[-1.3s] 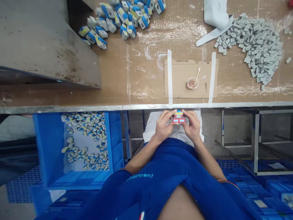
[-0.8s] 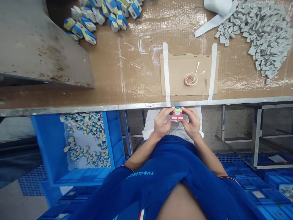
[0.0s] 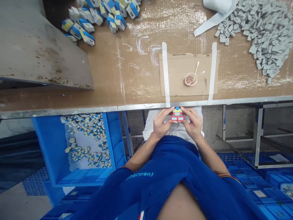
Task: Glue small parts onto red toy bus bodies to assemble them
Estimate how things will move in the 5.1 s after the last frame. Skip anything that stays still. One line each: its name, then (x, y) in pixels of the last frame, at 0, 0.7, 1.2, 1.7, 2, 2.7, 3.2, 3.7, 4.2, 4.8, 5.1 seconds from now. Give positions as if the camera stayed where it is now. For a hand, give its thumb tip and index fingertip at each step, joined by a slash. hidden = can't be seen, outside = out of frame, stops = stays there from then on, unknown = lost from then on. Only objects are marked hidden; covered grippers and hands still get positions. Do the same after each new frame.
red toy bus with blue and yellow top: (177, 116) (177, 115) (171, 122) (170, 124) (172, 125) (155, 123) (129, 100) (132, 98) (145, 94) (152, 89) (151, 89)
left hand: (177, 121)/(174, 108) (178, 121)/(175, 109) (166, 125)/(171, 107) (164, 123)/(171, 108) (166, 126)/(172, 107) (150, 128)/(161, 103) (127, 104)/(140, 84) (131, 94)/(140, 81) (142, 94)/(147, 85) (146, 89)/(154, 79) (147, 90)/(154, 80)
right hand: (179, 119)/(181, 107) (179, 119)/(179, 108) (165, 135)/(173, 107) (160, 133)/(164, 110) (163, 139)/(168, 114) (140, 138)/(147, 109) (115, 109)/(110, 80) (110, 105)/(106, 82) (133, 102)/(134, 79) (142, 94)/(145, 76) (140, 94)/(144, 75)

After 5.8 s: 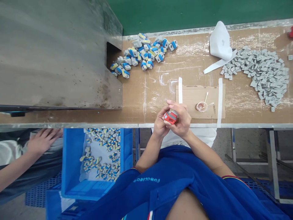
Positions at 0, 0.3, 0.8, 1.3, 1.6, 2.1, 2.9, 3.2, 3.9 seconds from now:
red toy bus with blue and yellow top: (170, 117) (168, 118) (167, 118) (169, 117) (170, 116) (168, 112) (175, 133) (200, 125) (284, 97)
left hand: (169, 119)/(171, 107) (167, 122)/(170, 109) (167, 121)/(170, 108) (168, 121)/(169, 108) (167, 119)/(169, 107) (165, 113)/(171, 108) (166, 120)/(170, 113) (166, 119)/(170, 113) (167, 117)/(169, 112)
right hand: (163, 124)/(168, 107) (163, 126)/(167, 109) (162, 125)/(166, 108) (163, 124)/(168, 106) (163, 122)/(166, 106) (161, 120)/(169, 101) (171, 143)/(168, 117) (207, 133)/(182, 108) (274, 96)/(289, 87)

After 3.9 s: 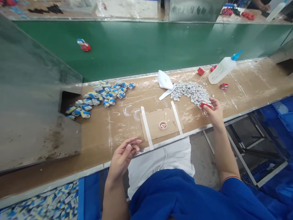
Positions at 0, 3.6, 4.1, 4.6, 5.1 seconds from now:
red toy bus with blue and yellow top: (207, 105) (156, 60) stops
right hand: (202, 106)/(208, 99) (186, 120)/(186, 118) (187, 120)/(187, 118) (188, 120)/(187, 115) (187, 121)/(187, 118)

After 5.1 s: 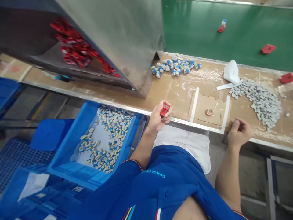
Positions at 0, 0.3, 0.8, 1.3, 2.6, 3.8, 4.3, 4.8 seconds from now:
red toy bus body: (165, 109) (192, 109) (198, 112) (197, 109) (201, 116) (202, 118) (203, 118) (199, 113)
cotton swab: hidden hidden (218, 110) (218, 110) (219, 111) (212, 115) (211, 115) (220, 109)
left hand: (164, 100)/(170, 106) (193, 112)/(195, 104) (197, 112)/(200, 108) (200, 114)/(200, 105) (200, 120)/(202, 112) (201, 120)/(204, 115) (201, 120)/(204, 115) (201, 117)/(202, 109)
right hand: (236, 120)/(235, 119) (236, 120)/(234, 119) (237, 121)/(234, 119) (225, 115)/(226, 110) (224, 109)/(223, 113) (213, 117)/(214, 116) (211, 117)/(212, 116) (224, 109)/(224, 110)

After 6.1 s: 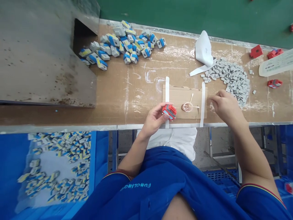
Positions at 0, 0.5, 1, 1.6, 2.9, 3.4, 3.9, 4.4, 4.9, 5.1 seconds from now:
red toy bus body: (170, 111) (173, 113) (175, 117) (172, 115) (176, 122) (175, 122) (175, 120) (176, 120) stops
small grey plastic part: hidden (209, 100) (180, 119) (176, 117) hidden hidden hidden hidden hidden hidden
left hand: (170, 116)/(172, 106) (174, 118)/(175, 107) (177, 125)/(178, 113) (176, 122)/(176, 112) (176, 128)/(181, 116) (176, 128)/(180, 119) (176, 127)/(179, 114) (176, 127)/(180, 116) (176, 128)/(181, 118) (176, 128)/(181, 118)
right hand: (212, 100)/(208, 102) (209, 101)/(207, 101) (180, 120)/(180, 119) (178, 117)/(178, 122) (179, 125)/(181, 128) (178, 125)/(182, 131) (179, 125)/(178, 128) (179, 125)/(180, 129) stops

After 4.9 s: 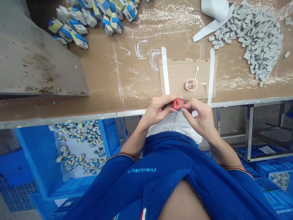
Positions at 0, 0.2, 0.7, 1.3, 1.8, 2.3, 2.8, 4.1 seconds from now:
left hand: (178, 111)/(183, 99) (178, 111)/(184, 98) (177, 109)/(184, 99) (177, 109)/(183, 99) (177, 111)/(185, 100) (175, 113)/(184, 105) (174, 114)/(179, 100) (180, 111)/(181, 95)
right hand: (182, 108)/(183, 113) (183, 109)/(183, 114) (181, 109)/(182, 114) (180, 110)/(183, 115) (180, 112)/(183, 116) (178, 115)/(182, 120) (177, 113)/(178, 113) (201, 79)/(198, 81)

